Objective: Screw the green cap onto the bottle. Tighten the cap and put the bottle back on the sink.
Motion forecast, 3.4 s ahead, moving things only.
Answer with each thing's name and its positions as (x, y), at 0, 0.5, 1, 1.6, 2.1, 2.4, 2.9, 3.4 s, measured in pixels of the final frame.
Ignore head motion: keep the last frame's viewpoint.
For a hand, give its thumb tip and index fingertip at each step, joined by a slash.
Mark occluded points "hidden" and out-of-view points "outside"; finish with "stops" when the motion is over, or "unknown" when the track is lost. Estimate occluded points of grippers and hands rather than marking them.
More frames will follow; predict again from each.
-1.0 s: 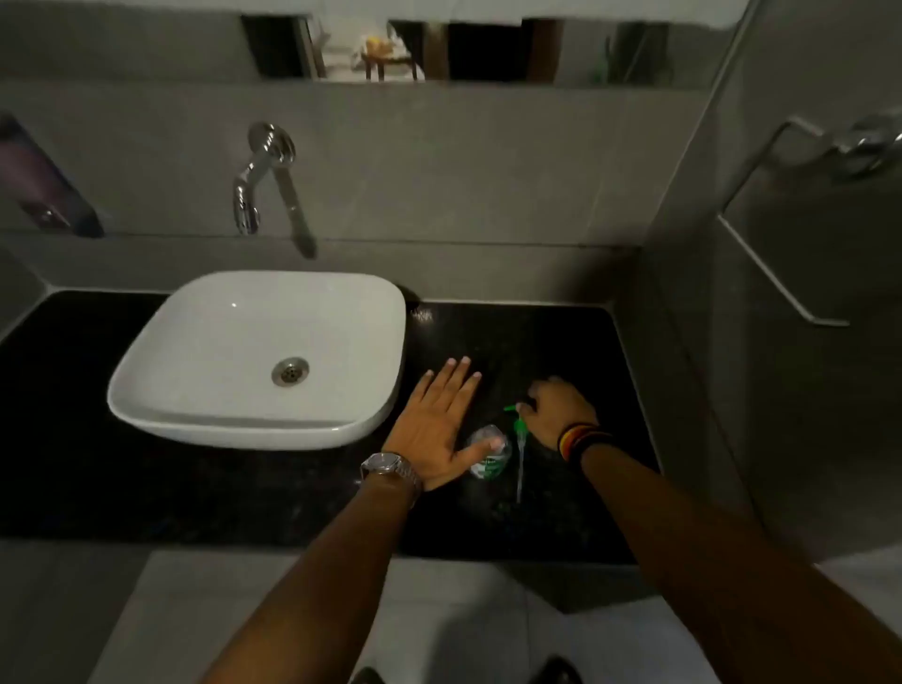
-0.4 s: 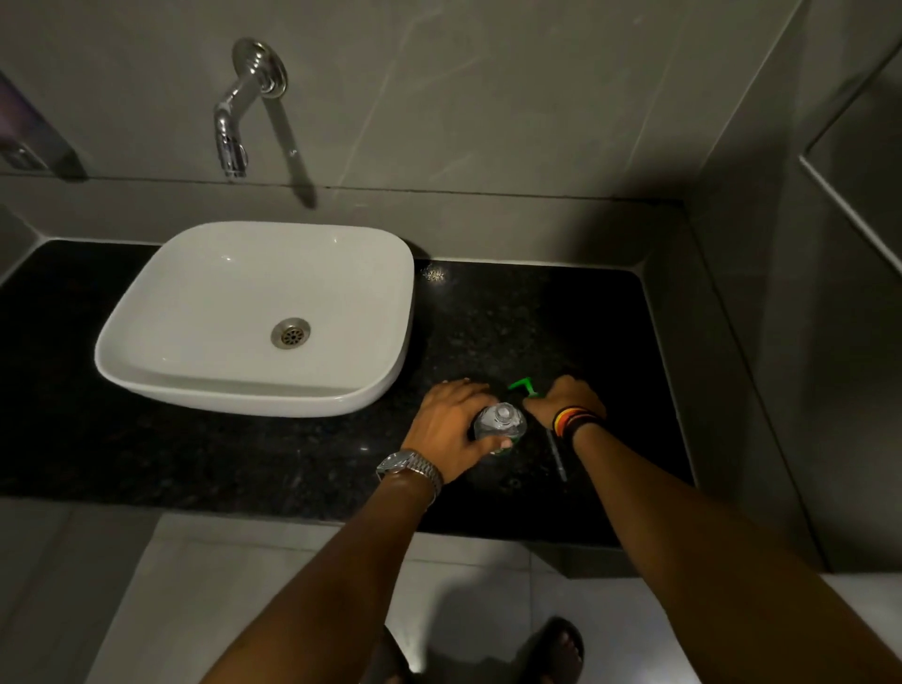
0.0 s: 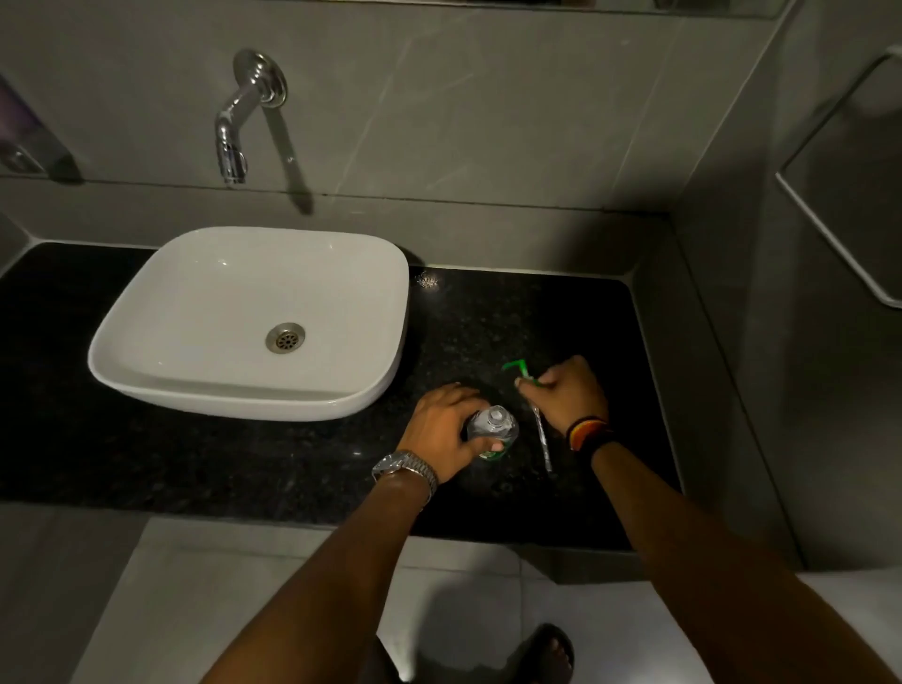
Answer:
green pump cap with tube: (531, 391) (540, 342) (496, 410) (500, 404) (503, 407) (502, 409) stops
right hand: (515, 383)/(540, 401) (544, 344)/(548, 339) (495, 420)/(501, 403) (481, 425)/(508, 417) (475, 428)/(491, 409) (475, 422)/(498, 403) (484, 419)/(505, 414) (481, 426)/(498, 411)

